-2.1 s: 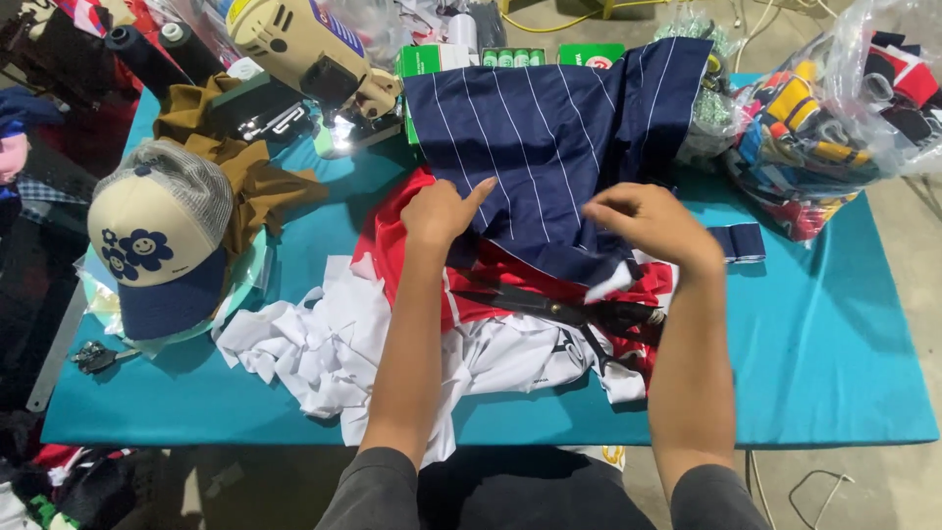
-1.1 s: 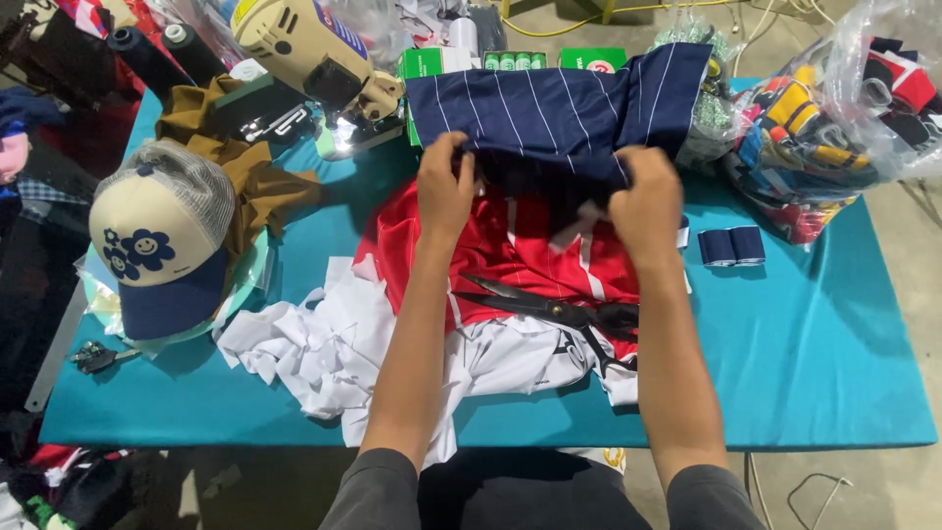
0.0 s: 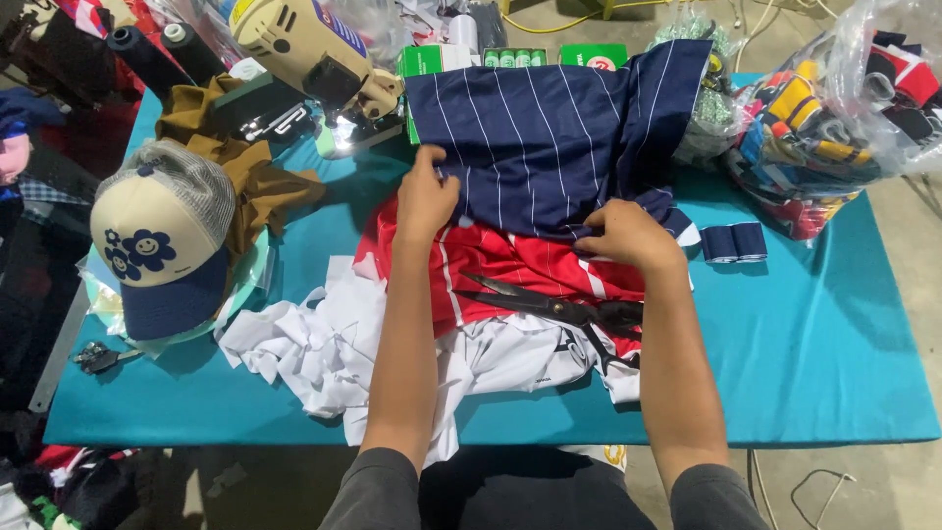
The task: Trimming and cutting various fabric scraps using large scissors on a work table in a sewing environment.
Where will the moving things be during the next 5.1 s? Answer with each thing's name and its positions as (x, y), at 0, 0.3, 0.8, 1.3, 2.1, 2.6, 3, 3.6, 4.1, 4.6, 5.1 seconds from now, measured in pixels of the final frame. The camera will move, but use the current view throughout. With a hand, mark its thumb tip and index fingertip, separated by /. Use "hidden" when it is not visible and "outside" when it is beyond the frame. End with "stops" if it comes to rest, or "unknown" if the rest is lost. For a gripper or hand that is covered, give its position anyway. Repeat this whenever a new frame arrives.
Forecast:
large black scissors with white cloth on handle: (562, 308) (562, 308) (562, 308) (565, 311) (586, 324) (591, 232) (566, 163) (592, 172) (603, 171) (592, 165) (598, 159)
left hand: (450, 181)/(443, 156) (468, 206)/(436, 200) (466, 171)/(458, 163) (455, 167)/(444, 172) (447, 155)/(459, 133) (483, 162)/(496, 147) (547, 257)/(547, 226) (533, 247)/(520, 254) (522, 207)/(526, 202) (499, 223)/(480, 237) (420, 136)/(436, 151)
right hand: (581, 246)/(582, 233) (584, 205)/(585, 178) (593, 237)/(593, 224) (623, 366)/(611, 327) (613, 365)/(611, 347) (595, 280)/(592, 245) (545, 206)/(553, 189) (551, 226)/(580, 186) (566, 228)/(593, 186) (569, 218)/(586, 188) (579, 219)/(592, 188)

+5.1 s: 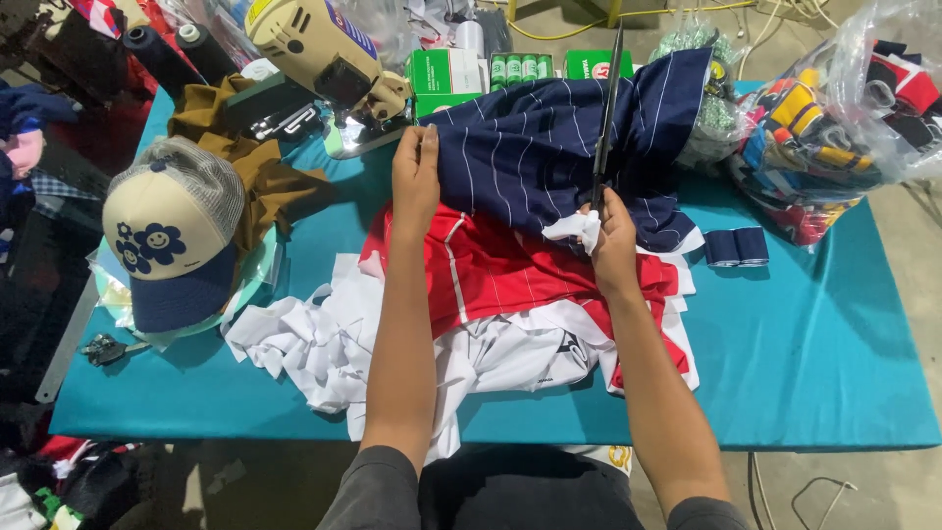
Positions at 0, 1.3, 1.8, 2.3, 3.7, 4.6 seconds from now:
navy pinstriped fabric: (564, 153) (566, 153) (564, 154) (565, 151) (581, 144) (571, 149)
large black scissors with white cloth on handle: (602, 156) (602, 152) (601, 153) (602, 152) (579, 296) (547, 298)
left hand: (426, 131)/(442, 146) (461, 205)/(428, 173) (471, 223)/(455, 227) (485, 207)/(473, 209) (479, 137)/(478, 147) (462, 132)/(464, 135)
right hand: (582, 215)/(595, 186) (583, 215)/(595, 186) (584, 218)/(597, 187) (584, 218)/(596, 187) (611, 353)/(570, 317) (572, 357)/(541, 338)

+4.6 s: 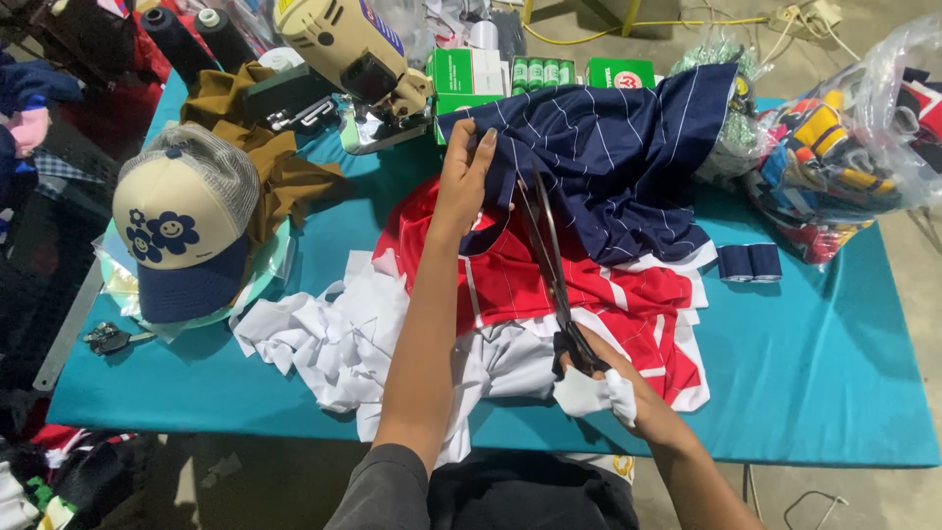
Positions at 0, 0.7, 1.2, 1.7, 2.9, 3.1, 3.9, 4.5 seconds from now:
large black scissors with white cloth on handle: (564, 306) (546, 233) (553, 242) stops
left hand: (491, 136)/(491, 139) (497, 140)/(499, 146) (498, 152)/(504, 181) (503, 151)/(508, 133) (475, 146)/(501, 143) stops
right hand: (589, 367)/(555, 345) (539, 286)/(533, 269) (549, 294)/(539, 287) (552, 308)/(545, 291) (542, 308)/(545, 290) (539, 310)/(542, 291) (540, 306)/(541, 277) (542, 305)/(541, 278)

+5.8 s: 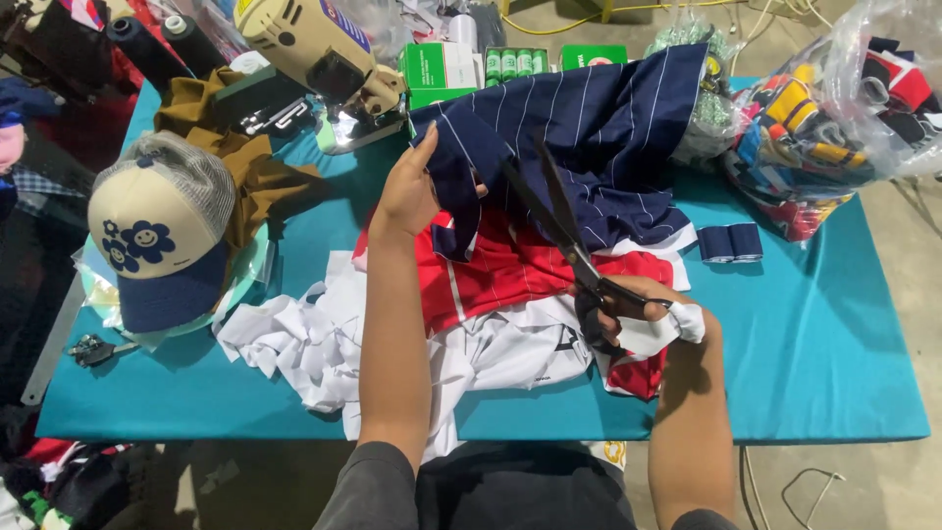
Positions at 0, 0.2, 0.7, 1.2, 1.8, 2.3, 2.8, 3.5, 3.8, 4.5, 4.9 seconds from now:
large black scissors with white cloth on handle: (575, 253) (560, 263) (548, 248) (553, 230) (543, 230) (546, 228) (544, 228) (543, 228) (543, 228) (549, 241) (585, 262)
left hand: (440, 130)/(461, 129) (439, 136)/(462, 133) (439, 135)/(459, 133) (492, 160)/(503, 166) (483, 138)/(501, 151) (493, 151)/(503, 179) (486, 147)/(499, 165) (483, 145)/(491, 173) (485, 145)/(488, 176) (470, 139)/(486, 148) (450, 116)/(454, 131)
right hand: (647, 311)/(593, 316) (613, 320)/(570, 315) (582, 311)/(549, 285) (571, 297)/(546, 274) (558, 299)/(543, 277) (561, 304)/(548, 282) (557, 300)/(547, 281) (547, 290)/(544, 277) (547, 291)/(540, 267) (576, 305)/(542, 291) (667, 327)/(597, 318)

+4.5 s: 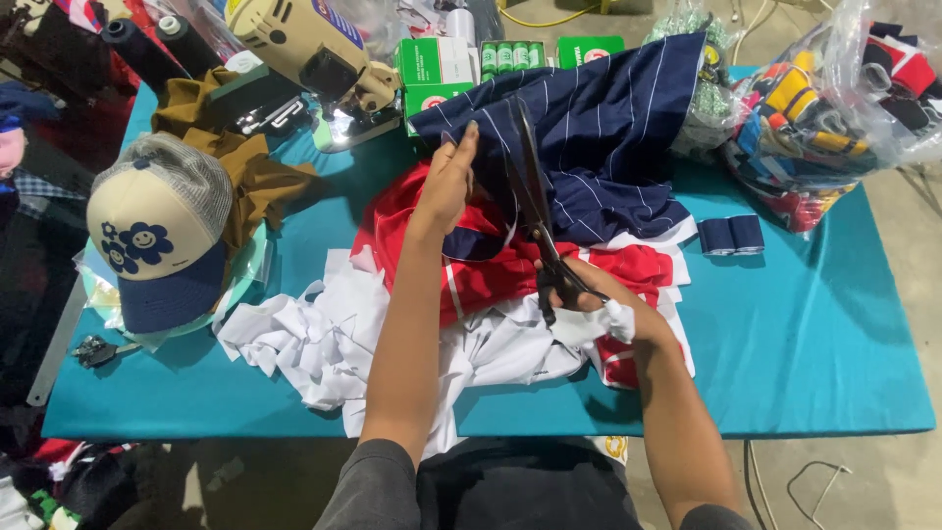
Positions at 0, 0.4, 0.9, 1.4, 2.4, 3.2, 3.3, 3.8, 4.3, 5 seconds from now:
large black scissors with white cloth on handle: (543, 237) (580, 258) (573, 254) (552, 255) (535, 234) (534, 228) (534, 229) (538, 227) (530, 231) (524, 209)
left hand: (465, 134)/(482, 144) (443, 111)/(449, 127) (460, 136)/(476, 142) (463, 130)/(480, 141) (476, 132)/(490, 141) (452, 124)/(477, 127) (448, 121)/(472, 121) (489, 125)/(501, 155) (493, 133)/(483, 141) (466, 110)/(469, 163)
right hand: (571, 302)/(537, 288) (662, 323)/(594, 314) (639, 313)/(580, 318) (592, 313)/(556, 311) (555, 303)/(536, 287) (541, 307)/(532, 269) (541, 305)/(533, 268) (548, 307)/(533, 279) (543, 311)/(533, 284) (542, 290)/(525, 274)

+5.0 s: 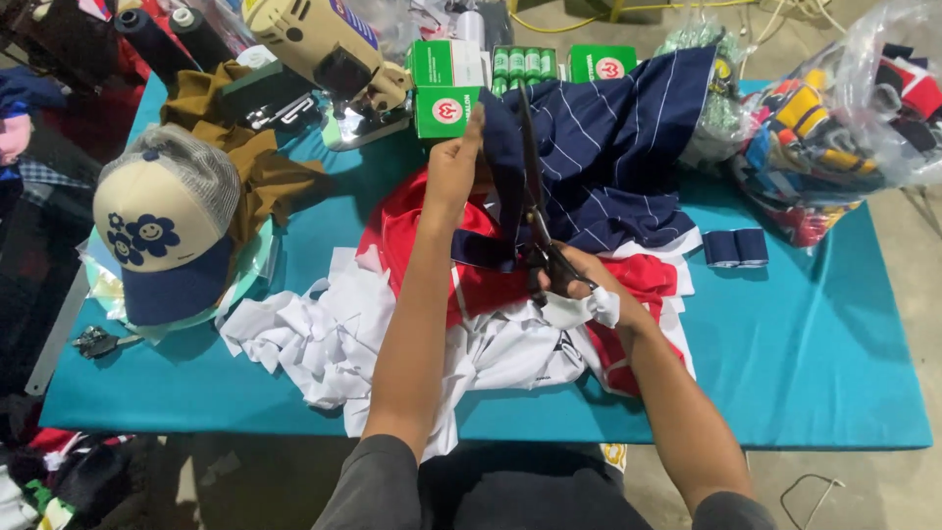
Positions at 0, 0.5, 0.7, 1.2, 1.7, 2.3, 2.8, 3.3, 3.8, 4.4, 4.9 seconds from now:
navy pinstriped fabric: (592, 150) (595, 153) (587, 150) (584, 151) (578, 150) (583, 149) (573, 148) (573, 147) (574, 147) (573, 146) (588, 150)
left hand: (481, 119)/(482, 171) (513, 99)/(512, 115) (472, 90)/(484, 108) (491, 105)/(472, 132) (458, 130)/(457, 111) (469, 127)/(466, 113) (455, 128)/(445, 111) (457, 113)/(439, 107) (454, 113)/(436, 107) (450, 119)/(436, 111) (487, 140)/(479, 127)
right hand: (551, 301)/(533, 284) (559, 300)/(522, 277) (562, 300)/(522, 270) (560, 301)/(531, 280) (554, 309)/(536, 283) (559, 316)/(536, 294) (551, 310)/(529, 263) (543, 298)/(525, 265) (538, 296)/(524, 259) (535, 301)/(529, 255) (555, 307)/(537, 251)

